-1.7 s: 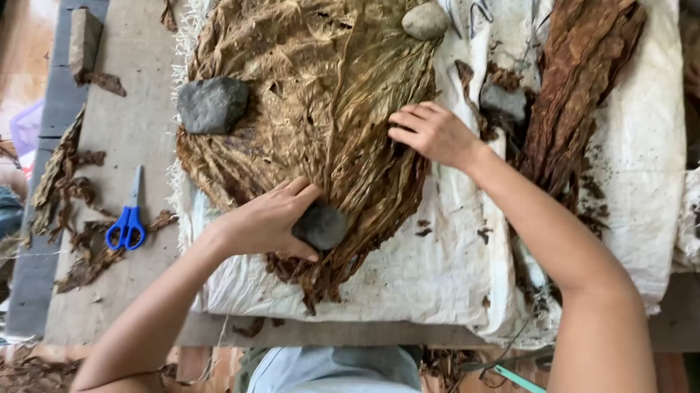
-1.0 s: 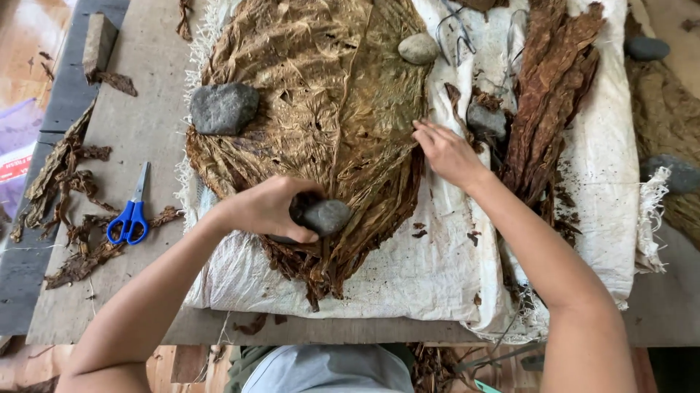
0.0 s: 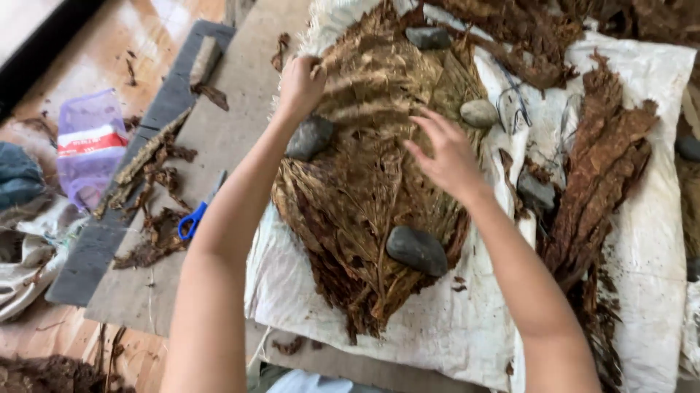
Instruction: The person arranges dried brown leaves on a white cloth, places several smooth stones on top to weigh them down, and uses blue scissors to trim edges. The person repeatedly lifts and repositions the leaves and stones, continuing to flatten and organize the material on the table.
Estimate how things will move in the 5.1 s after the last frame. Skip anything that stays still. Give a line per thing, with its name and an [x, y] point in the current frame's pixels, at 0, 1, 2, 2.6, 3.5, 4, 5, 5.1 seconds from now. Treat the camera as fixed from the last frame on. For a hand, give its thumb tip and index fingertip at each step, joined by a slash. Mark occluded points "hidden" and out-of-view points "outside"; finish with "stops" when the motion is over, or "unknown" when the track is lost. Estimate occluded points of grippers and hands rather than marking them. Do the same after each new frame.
blue-handled scissors: [199, 213] [199, 213] [199, 213] [199, 213] [199, 213] [199, 213] [211, 181] [231, 163]
long folded brown leaf: [585, 186] [585, 186] [585, 186] [604, 211] [436, 86] [427, 99] [411, 122] [415, 115]
broad golden-brown leaf: [377, 164] [363, 133] [369, 128] [379, 158] stops
left hand: [318, 68]/[321, 75] [342, 46]/[324, 48] [287, 63]/[277, 56] [279, 62]/[273, 59] [393, 123]/[398, 109] unknown
right hand: [403, 145]/[410, 118] [349, 118]/[368, 96] [288, 151]/[301, 105] [620, 206]/[627, 206] [472, 150]/[484, 117] [541, 158]/[561, 139] [445, 197]/[448, 188] [450, 188]/[450, 181]

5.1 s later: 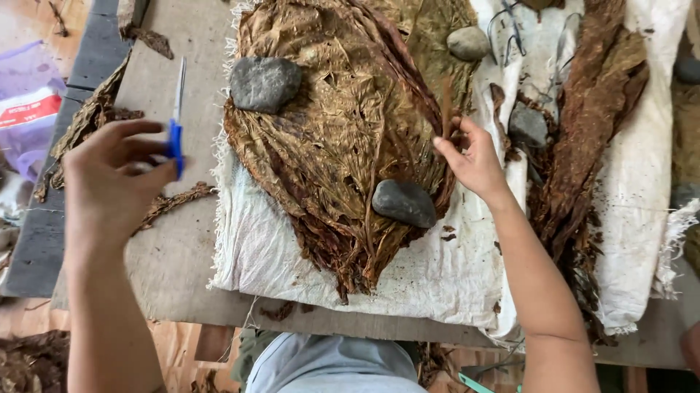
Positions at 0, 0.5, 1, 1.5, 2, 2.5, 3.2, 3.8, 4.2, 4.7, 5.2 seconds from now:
blue-handled scissors: [176, 133] [387, 146] [415, 139] [421, 128] [406, 141] [413, 137] [326, 217] [293, 239] [255, 254] [182, 198] [169, 207]
long folded brown leaf: [394, 55] [372, 13] [352, 36] [348, 44] [341, 65] [335, 71] [313, 78] [304, 92] [280, 54] [371, 62] [382, 69]
left hand: [185, 164]/[172, 132] [367, 170]/[378, 138] [398, 163]/[406, 145] [394, 147]/[406, 129] [391, 158]/[400, 139] [397, 156]/[403, 135] [315, 226]/[326, 222] [286, 259]/[293, 238] [247, 282]/[251, 252] [186, 194]/[188, 190] [363, 66]/[358, 49]
right hand: [435, 139]/[436, 131] [460, 109]/[465, 98] [462, 126]/[472, 120] [467, 131]/[461, 124] [463, 132]/[469, 124] [462, 138]/[469, 127] [541, 211]/[531, 191] unknown

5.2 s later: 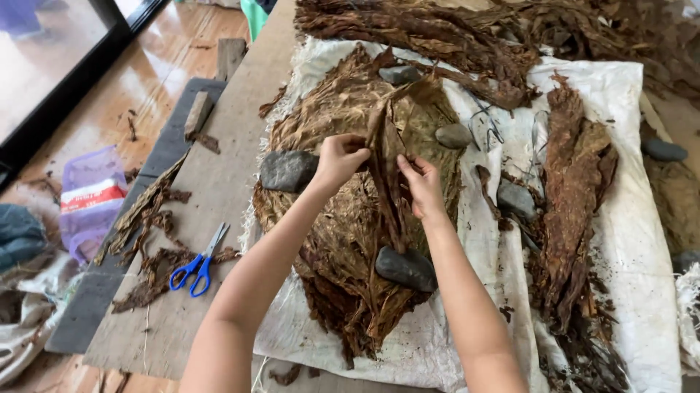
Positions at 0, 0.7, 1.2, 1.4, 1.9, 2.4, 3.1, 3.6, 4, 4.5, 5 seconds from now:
dark oblong stone: [406, 269] [406, 269] [406, 269] [406, 269] [413, 263] [440, 207] [363, 260] [355, 277] [361, 283] stops
long folded brown leaf: [385, 153] [400, 152] [393, 164] [379, 160] [376, 148] [388, 181] [365, 178] [358, 182] [368, 171] [390, 162] [369, 192]
left hand: [368, 150]/[365, 139] [390, 197]/[402, 187] [367, 194]/[353, 167] [361, 187]/[342, 156] [385, 193]/[348, 158] [420, 260]/[387, 200] [332, 271]/[334, 229] [313, 278]/[331, 244] [350, 162]/[343, 155] [354, 138]/[346, 140] [328, 145]/[323, 145]
right hand: [397, 152]/[399, 157] [400, 167]/[414, 169] [432, 198]/[428, 188] [467, 220]/[462, 213] [414, 290]/[419, 247] [416, 252]/[419, 207] [374, 293]/[370, 241] [360, 300]/[366, 257] [379, 145]/[392, 138] [433, 142]/[455, 129] [431, 172]/[439, 162]

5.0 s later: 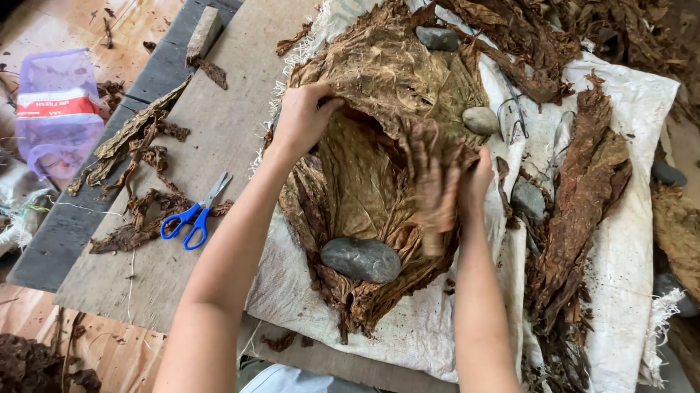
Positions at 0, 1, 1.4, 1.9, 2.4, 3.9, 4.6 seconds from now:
rough grey stone: [300, 125] [300, 125] [300, 125] [305, 126] [356, 130] [316, 131] [318, 133]
long folded brown leaf: [377, 164] [378, 144] [385, 167] [388, 153] [373, 171] [366, 152] [370, 152]
left hand: [345, 104]/[339, 103] [358, 116]/[359, 108] [380, 157]/[381, 156] [387, 150]/[385, 129] [325, 161]/[334, 121] [305, 161]/[316, 109] [307, 162]/[315, 113]
right hand: [448, 156]/[458, 147] [345, 148]/[352, 123] [324, 143]/[330, 94] [306, 159]/[316, 104] [346, 167]/[364, 110] [310, 162]/[327, 108] [311, 161]/[329, 111]

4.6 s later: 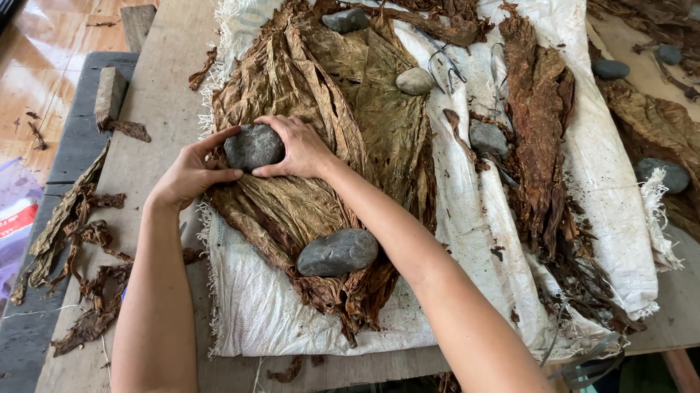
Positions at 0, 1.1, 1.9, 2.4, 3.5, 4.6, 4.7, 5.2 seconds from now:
pale round stone: [416, 81] [416, 81] [420, 73] [344, 131] [340, 138] [415, 195] [410, 200] [410, 200]
long folded brown leaf: [308, 147] [317, 157] [316, 129] [330, 149] [340, 144] [342, 153] [347, 149] [316, 140]
left hand: [248, 179]/[240, 129] [212, 136]/[215, 100] [432, 89]/[421, 76] [366, 148]/[341, 113] [360, 158]/[328, 124] [425, 229]/[427, 177] [400, 215]/[390, 177] [282, 122]/[263, 83]
right hand: [257, 178]/[257, 124] [350, 124]/[362, 101] [356, 131]/[375, 99] [381, 102]/[388, 93] [386, 139]/[394, 127] [433, 170]/[431, 167] [430, 170]/[432, 163] [344, 135]/[348, 113]

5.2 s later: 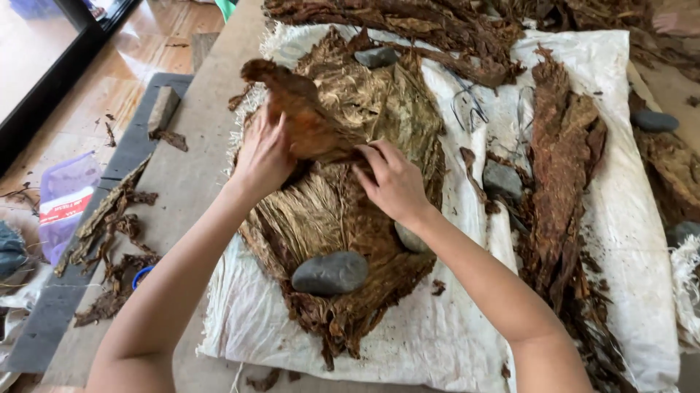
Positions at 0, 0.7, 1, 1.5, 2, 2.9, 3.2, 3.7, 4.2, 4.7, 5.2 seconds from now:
small dark flat stone: [376, 57] [376, 57] [376, 57] [376, 57] [367, 49] [350, 123] [351, 121] [343, 79] [354, 65] [346, 63] [346, 63]
long folded brown leaf: [328, 169] [352, 187] [353, 185] [355, 185] [365, 181] [346, 178] [350, 187] [349, 180] [354, 183] [336, 166] [337, 165]
left hand: [299, 150]/[288, 114] [322, 92]/[307, 98] [349, 69]/[340, 71] [365, 53]/[357, 39] [372, 56]/[366, 44] [343, 136]/[351, 109] [346, 136]/[354, 107] [344, 91]/[350, 71] [355, 74]/[341, 61] [439, 162]/[427, 136] [443, 182]/[437, 153]
right hand: [355, 168]/[361, 148] [415, 119]/[425, 132] [404, 93]/[411, 105] [411, 99]/[416, 113] [415, 100]/[418, 116] [389, 63]/[395, 57] [336, 66]/[344, 67] [354, 68]/[343, 62] [419, 122]/[427, 120] [425, 130]/[431, 130] [484, 194]/[501, 171]

